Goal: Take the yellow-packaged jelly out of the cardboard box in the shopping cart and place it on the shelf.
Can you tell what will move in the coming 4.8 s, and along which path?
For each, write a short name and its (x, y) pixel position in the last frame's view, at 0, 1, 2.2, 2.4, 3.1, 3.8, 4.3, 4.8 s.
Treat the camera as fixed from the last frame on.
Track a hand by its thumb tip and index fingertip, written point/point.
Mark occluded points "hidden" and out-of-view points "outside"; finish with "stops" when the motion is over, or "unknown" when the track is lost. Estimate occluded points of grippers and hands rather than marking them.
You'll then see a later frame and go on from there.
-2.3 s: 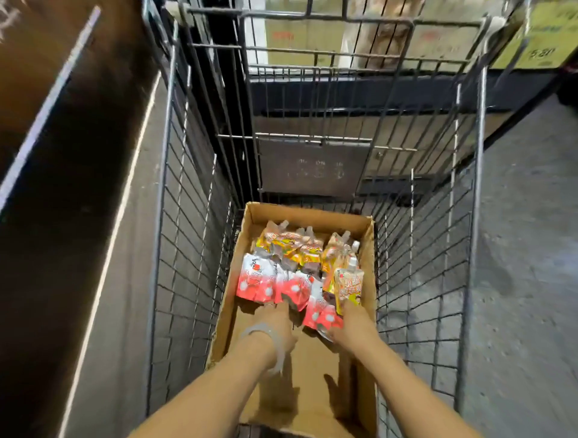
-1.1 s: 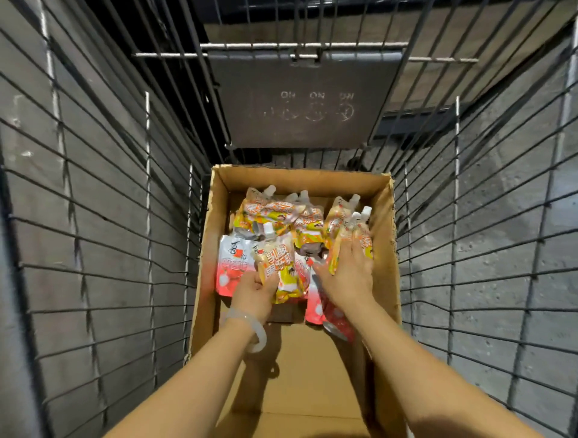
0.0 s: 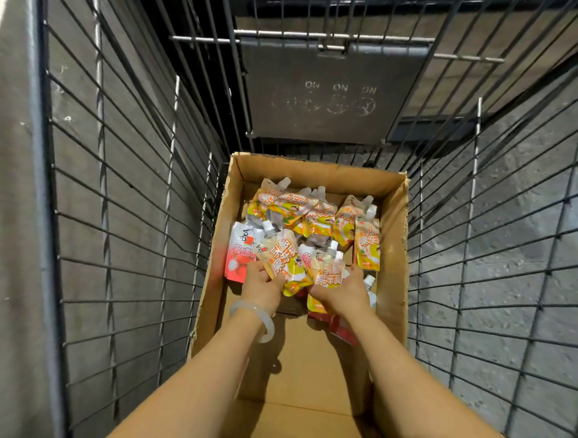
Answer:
yellow jelly pouch: (325, 278) outside hidden hidden hidden hidden hidden hidden
left hand: (281, 275)/(273, 268) outside unknown
right hand: (302, 289)/(338, 270) outside unknown

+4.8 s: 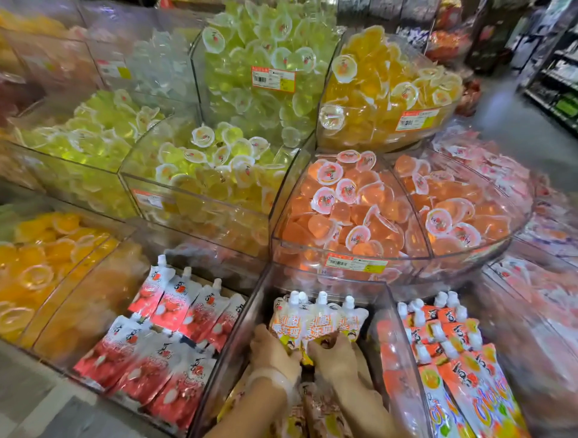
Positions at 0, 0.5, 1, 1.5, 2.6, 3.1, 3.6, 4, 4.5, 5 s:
yellow jelly pouch: (291, 327) (284, 325) (290, 326) (327, 371) hidden hidden hidden hidden hidden hidden
yellow jelly pouch: (320, 328) (319, 330) (325, 334) (361, 375) hidden hidden hidden hidden hidden hidden
left hand: (298, 357)/(275, 330) (296, 337)/(269, 308) (293, 347)/(281, 297) outside/(569, 389) unknown
right hand: (308, 343)/(320, 347) (325, 341)/(332, 338) (313, 351)/(317, 347) outside unknown

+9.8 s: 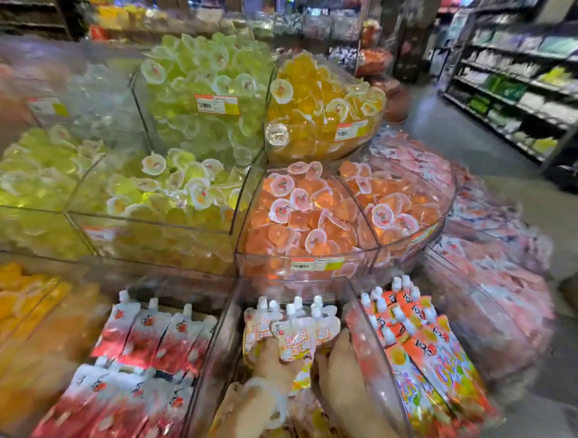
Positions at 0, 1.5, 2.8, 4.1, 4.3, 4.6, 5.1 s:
right hand: (324, 356)/(339, 334) (330, 348)/(320, 334) outside outside outside outside outside

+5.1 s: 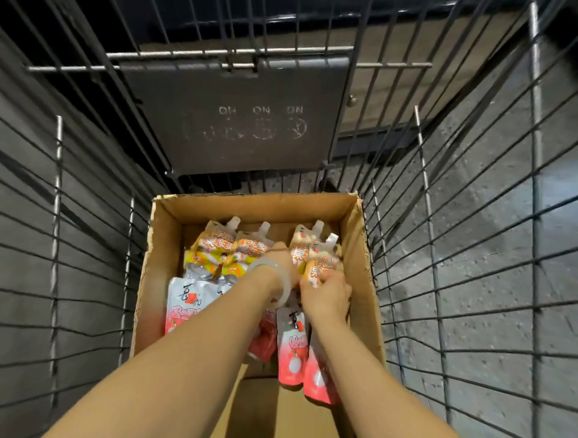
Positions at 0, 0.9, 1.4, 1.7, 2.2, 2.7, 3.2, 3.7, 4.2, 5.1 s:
yellow jelly pouch: (304, 246) (180, 364) hidden hidden hidden hidden hidden hidden hidden hidden
yellow jelly pouch: (322, 266) (315, 329) hidden hidden hidden hidden hidden hidden hidden hidden
left hand: (294, 270)/(284, 263) outside/(197, 364) unknown
right hand: (304, 277)/(324, 274) (308, 387)/(306, 330) unknown

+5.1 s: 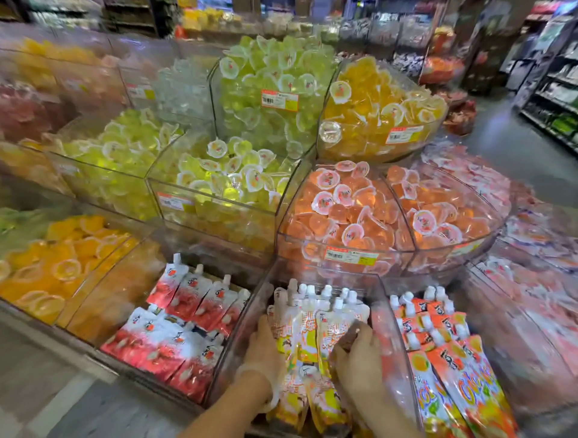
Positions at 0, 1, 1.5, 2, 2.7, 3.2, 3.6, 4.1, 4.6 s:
left hand: (276, 347)/(267, 312) (463, 361)/(473, 309) outside outside outside outside outside outside outside
right hand: (338, 353)/(348, 331) (484, 375)/(499, 346) outside unknown

